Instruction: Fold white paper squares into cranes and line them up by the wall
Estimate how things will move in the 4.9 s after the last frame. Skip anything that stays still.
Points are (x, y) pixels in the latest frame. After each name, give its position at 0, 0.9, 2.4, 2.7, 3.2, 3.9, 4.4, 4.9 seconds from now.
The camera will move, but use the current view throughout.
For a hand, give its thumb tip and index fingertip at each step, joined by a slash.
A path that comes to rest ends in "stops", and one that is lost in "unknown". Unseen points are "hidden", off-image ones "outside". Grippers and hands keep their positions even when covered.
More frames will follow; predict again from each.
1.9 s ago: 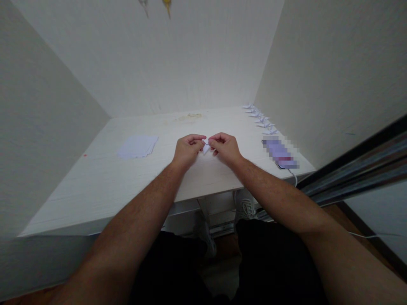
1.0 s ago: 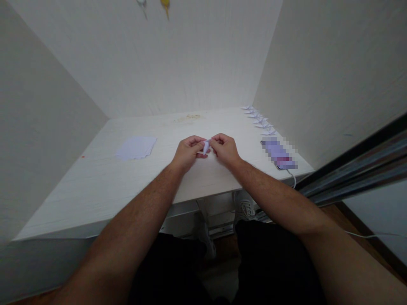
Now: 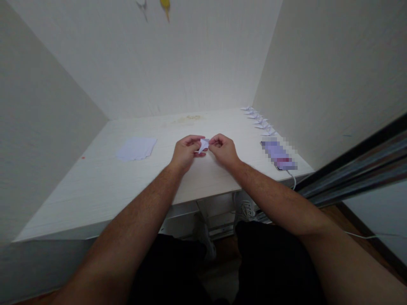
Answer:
partly folded white paper: (203, 145) (201, 148) (205, 144) (206, 144) (205, 147) (206, 146) (202, 133) (202, 137)
left hand: (204, 143)/(203, 139) (203, 143)/(202, 143) (208, 149)/(205, 140) (209, 148)/(206, 139) (207, 144)/(207, 139) (208, 143)/(208, 138) (203, 131)/(205, 128) (201, 136)/(204, 132)
right hand: (209, 146)/(210, 145) (204, 149)/(202, 150) (206, 148)/(206, 150) (209, 148)/(209, 151) (208, 146)/(210, 148) (207, 144)/(209, 146) (202, 130)/(201, 132) (208, 136)/(209, 139)

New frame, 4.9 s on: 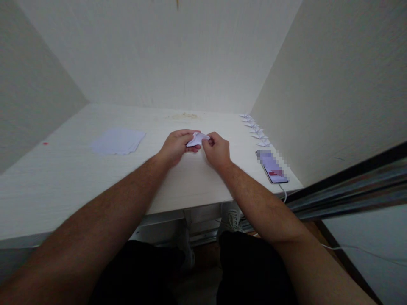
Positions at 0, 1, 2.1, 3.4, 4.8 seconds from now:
left hand: (197, 138)/(201, 135) (197, 139)/(203, 136) (196, 138)/(198, 135) (204, 143)/(202, 143) (200, 138)/(198, 140)

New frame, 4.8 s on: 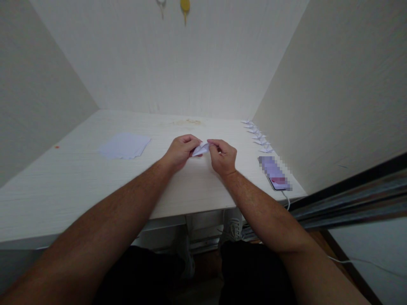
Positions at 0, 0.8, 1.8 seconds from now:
right hand: (212, 144)/(206, 143) (211, 143)/(209, 139) (204, 147)/(203, 144)

